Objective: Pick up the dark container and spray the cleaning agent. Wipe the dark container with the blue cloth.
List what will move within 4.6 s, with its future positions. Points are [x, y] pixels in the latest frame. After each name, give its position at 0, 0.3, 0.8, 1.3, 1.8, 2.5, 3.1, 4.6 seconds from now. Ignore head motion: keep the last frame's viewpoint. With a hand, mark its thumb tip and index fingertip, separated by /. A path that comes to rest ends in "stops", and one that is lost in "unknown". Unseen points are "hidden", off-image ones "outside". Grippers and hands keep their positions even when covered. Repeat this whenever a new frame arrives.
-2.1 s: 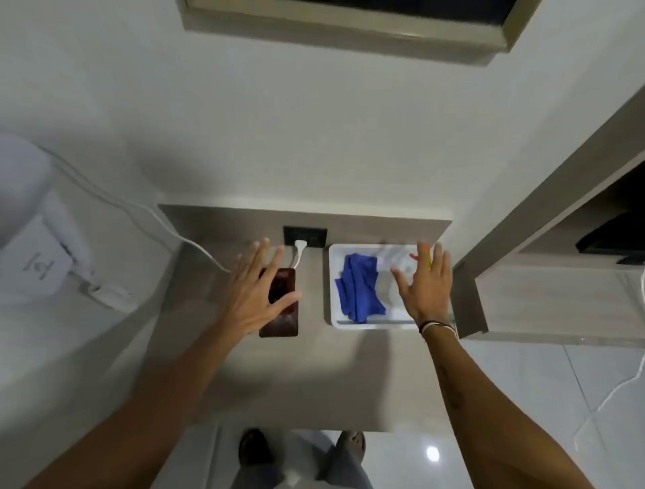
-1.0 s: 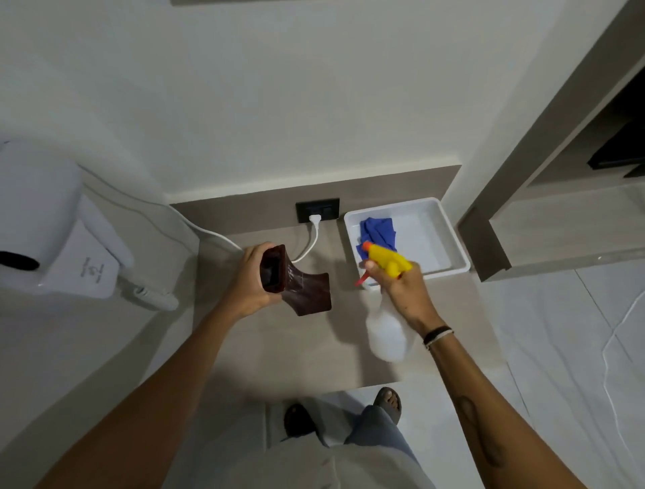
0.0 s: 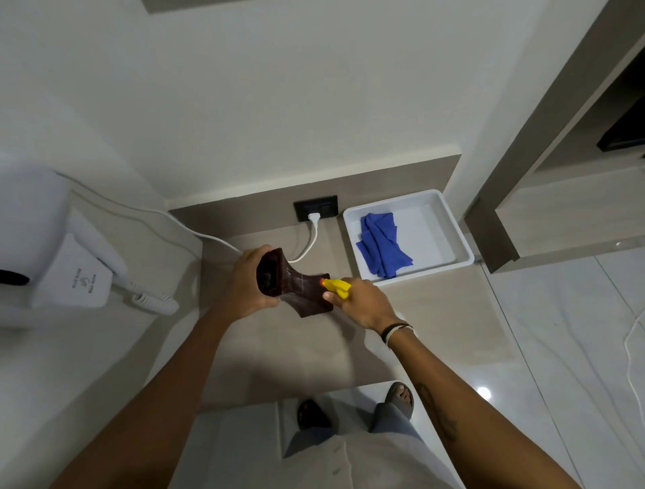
dark red vase-shaped container: [295, 284] [290, 289] [287, 296] [295, 297] [294, 294] [293, 283] [298, 286] [307, 269]
spray bottle with yellow trigger head: [359, 318] [366, 324] [353, 328] [365, 334] [349, 335] [354, 334] [384, 318] [426, 232]
blue cloth: [382, 245] [382, 245] [382, 245] [382, 245] [382, 245] [382, 245] [382, 245] [375, 232]
left hand: [280, 304]/[272, 253] [281, 290]/[260, 264] [282, 279]/[275, 269] [277, 316]/[271, 274] [284, 278]/[275, 277] [277, 300]/[266, 273] [279, 287]/[266, 278] [315, 295]/[295, 243]
right hand: [323, 291]/[333, 290] [327, 290]/[335, 290] [310, 301]/[320, 299] [323, 306]/[331, 303] [305, 309]/[306, 292] [313, 309]/[324, 306] [351, 293]/[364, 289] [370, 246]/[373, 219]

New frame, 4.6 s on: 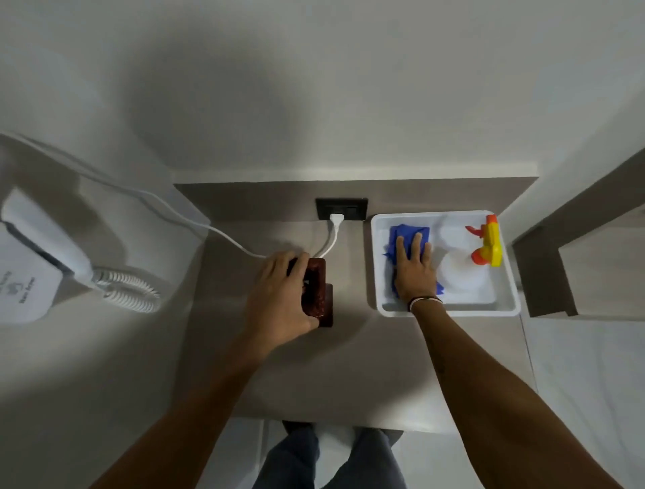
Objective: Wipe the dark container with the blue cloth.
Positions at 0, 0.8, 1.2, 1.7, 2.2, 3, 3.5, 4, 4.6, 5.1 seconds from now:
dark red vase-shaped container: [315, 292] [271, 305] [276, 301] [278, 301] [290, 306] [282, 313] [282, 311] [285, 312] [300, 313] [285, 313]
blue cloth: [407, 252] [301, 289] [295, 288] [276, 288] [347, 316] [320, 301] [353, 324] [336, 300] [278, 297] [342, 305]
left hand: [319, 323]/[308, 255] [250, 337]/[251, 280] [259, 334]/[260, 274] [257, 333]/[254, 279] [274, 321]/[262, 262] [258, 347]/[257, 296] [263, 325]/[255, 298] [258, 346]/[261, 292] stops
right hand: [398, 266]/[407, 235] [294, 325]/[299, 281] [292, 331]/[298, 282] [286, 331]/[290, 284] [351, 329]/[360, 297] [314, 334]/[328, 291] [360, 340]/[370, 306] [340, 327]/[353, 286] [288, 344]/[288, 299] [346, 336]/[359, 296]

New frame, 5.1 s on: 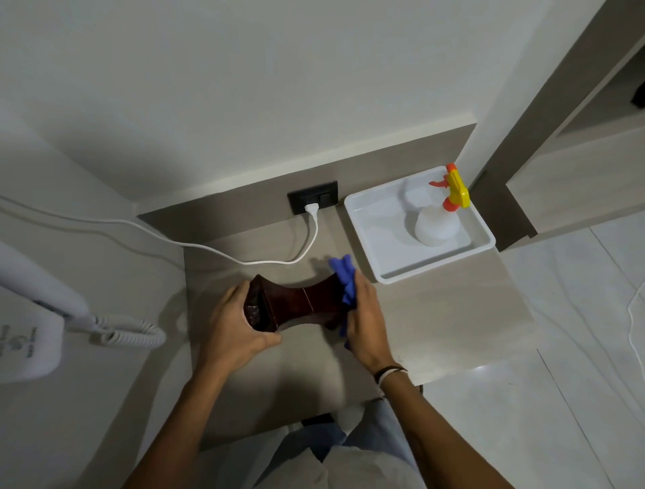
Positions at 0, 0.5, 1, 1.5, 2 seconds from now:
dark red vase-shaped container: [298, 303] [300, 303] [293, 301] [299, 303] [312, 277]
blue cloth: [345, 284] [351, 299] [315, 289] [338, 288] [392, 247]
left hand: [279, 339]/[268, 296] [287, 350]/[260, 266] [275, 337]/[259, 280] [283, 337]/[263, 278] [311, 310]/[289, 251]
right hand: [359, 309]/[360, 269] [365, 299]/[350, 279] [330, 326]/[323, 282] [353, 322]/[351, 279] [417, 270]/[405, 229]

